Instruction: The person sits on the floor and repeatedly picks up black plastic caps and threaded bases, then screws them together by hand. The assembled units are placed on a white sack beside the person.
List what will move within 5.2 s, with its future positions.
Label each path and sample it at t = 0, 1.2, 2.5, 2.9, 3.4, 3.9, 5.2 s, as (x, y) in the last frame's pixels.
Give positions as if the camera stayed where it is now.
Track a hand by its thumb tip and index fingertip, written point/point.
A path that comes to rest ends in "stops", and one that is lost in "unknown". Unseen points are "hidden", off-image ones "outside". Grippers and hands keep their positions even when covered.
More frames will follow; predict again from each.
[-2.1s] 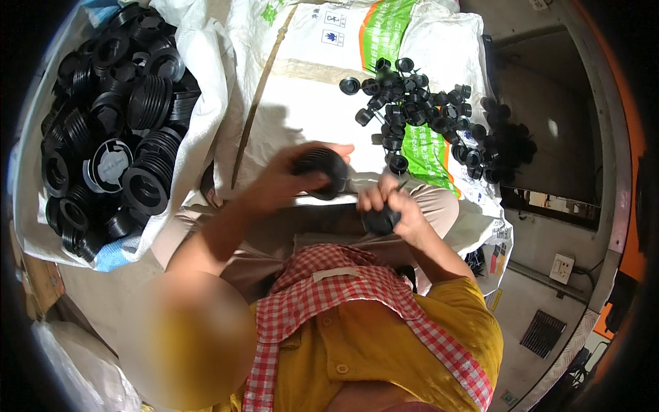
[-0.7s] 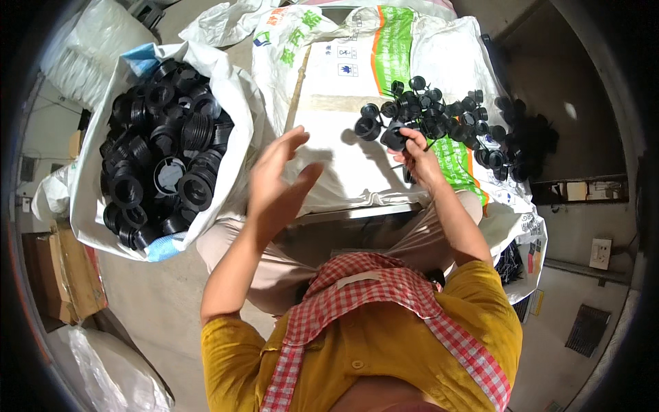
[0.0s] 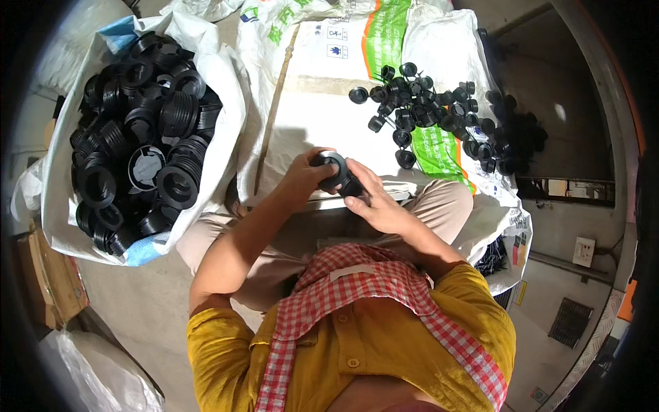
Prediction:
bunch of black threaded caps: (334, 173) (341, 178) (334, 150) (366, 210) (345, 171) (116, 130) hidden
bunch of black threaded caps: hidden hidden hidden hidden (382, 113) (377, 122) (351, 156)
thin black plastic sprues: hidden (387, 173) (366, 173) (384, 183) (393, 168) (388, 134) (390, 159)
left hand: (337, 165)/(337, 156) (355, 189)/(352, 164) (341, 148)/(343, 144) (351, 191)/(357, 186) (350, 193)/(355, 170) (129, 114)/(72, 119) (348, 168)/(351, 157)
right hand: (350, 195)/(348, 175) (357, 153)/(350, 153) (348, 172)/(354, 163) (370, 190)/(371, 199) (368, 156)/(369, 157) (376, 131)/(374, 131) (370, 163)/(393, 113)

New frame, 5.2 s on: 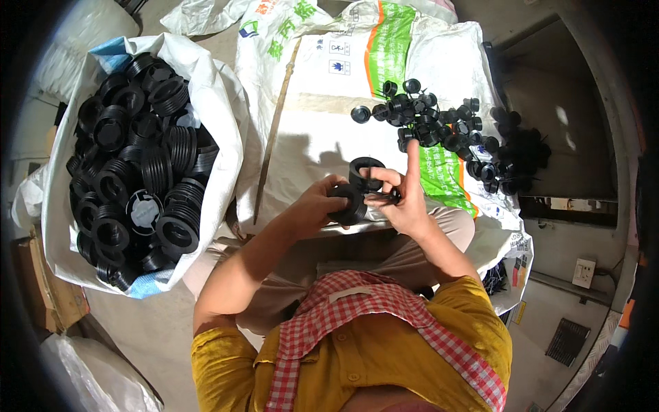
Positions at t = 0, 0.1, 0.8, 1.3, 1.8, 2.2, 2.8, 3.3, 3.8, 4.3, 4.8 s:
bunch of black threaded caps: (352, 192) (349, 204) (292, 199) (349, 222) (157, 204) hidden hidden hidden hidden hidden hidden
pile of black caps on sprues: (419, 118) (419, 118) (419, 118) (419, 118) (419, 118) (419, 118) (419, 118) (419, 118) (419, 118) (431, 135) (370, 147)
thin black plastic sprues: (392, 195) (384, 203) (414, 246) (389, 202) (494, 224) hidden hidden hidden hidden hidden hidden
left hand: (349, 202)/(352, 189) (349, 210)/(351, 192) (305, 209)/(306, 186) (349, 233)/(356, 198) (158, 178)/(102, 176) (64, 179)/(40, 159) (328, 230)/(331, 216) (323, 240)/(324, 233) (324, 247)/(326, 235) (327, 244)/(329, 233) (328, 242)/(330, 231)
right hand: (371, 197)/(397, 147) (369, 211)/(364, 181) (401, 267)/(406, 259) (367, 193)/(363, 183) (491, 228)/(495, 221) (514, 264)/(521, 264) (449, 153)/(452, 141) (494, 108)/(499, 100) (492, 100)/(493, 99) (449, 143)/(452, 132) (380, 147)/(371, 143)

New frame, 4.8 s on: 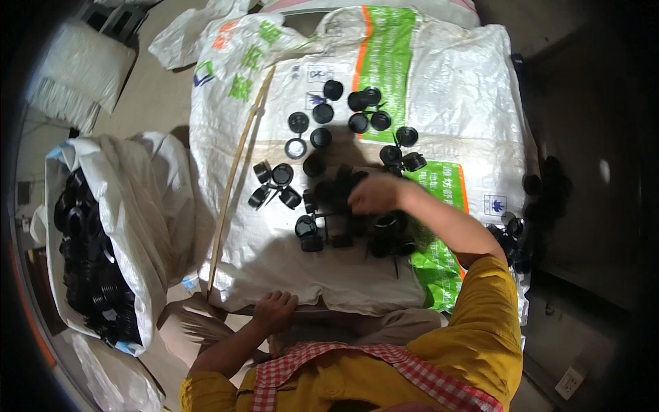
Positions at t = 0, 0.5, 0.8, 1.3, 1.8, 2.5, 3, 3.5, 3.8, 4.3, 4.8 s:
bunch of black threaded caps: hidden hidden hidden hidden hidden (289, 215) (297, 334) (302, 337) (312, 336) (285, 334) (268, 353)
pile of black caps on sprues: (350, 206) (349, 199) (316, 191) (337, 231) stops
left hand: (290, 310)/(293, 300) (297, 312)/(296, 304) (298, 312)/(297, 304) (301, 303)/(302, 294) (288, 303)/(292, 289) (274, 289)/(279, 270) (305, 316)/(310, 310) (298, 362)/(315, 339) (303, 338)/(307, 317) (272, 347)/(289, 328) (276, 361)/(281, 357)
right hand: (357, 211)/(351, 202) (346, 89)/(370, 79) (294, 147)/(288, 131) (308, 225)/(303, 215) (276, 188)/(277, 168) (288, 209)/(290, 200) (307, 353)/(303, 335) (312, 344)/(304, 334) (313, 341)/(314, 328) (345, 343)/(338, 355) (273, 373)/(275, 352)

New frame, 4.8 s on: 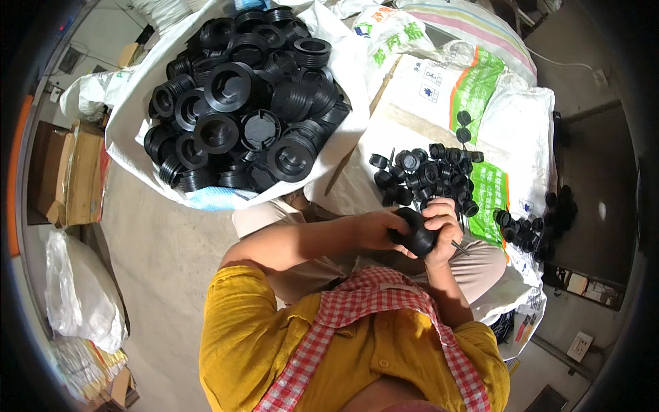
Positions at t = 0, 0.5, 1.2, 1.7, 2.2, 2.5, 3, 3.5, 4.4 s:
bunch of black threaded caps: (414, 232) (244, 108) hidden hidden hidden hidden hidden hidden hidden
bunch of black threaded caps: hidden (396, 193) (403, 194) (396, 233) (400, 240) (416, 260) (406, 217) (138, 83) hidden
bunch of black threaded caps: hidden hidden hidden hidden hidden hidden hidden (431, 174) (402, 190)
left hand: (403, 254)/(412, 247) (247, 113)/(223, 64) (413, 205)/(408, 185) (401, 232)/(409, 226) (402, 243)/(407, 232) (403, 240)/(402, 234) (407, 214)/(420, 202) (143, 77)/(113, 55) (403, 200)/(398, 181)
right hand: (446, 228)/(427, 226) (401, 192)/(410, 186) (397, 219)/(408, 198) (411, 242)/(428, 212) (412, 247)/(415, 232) (410, 249)/(413, 248) (423, 199)/(420, 190) (436, 172)/(441, 170) (422, 202)/(419, 193)

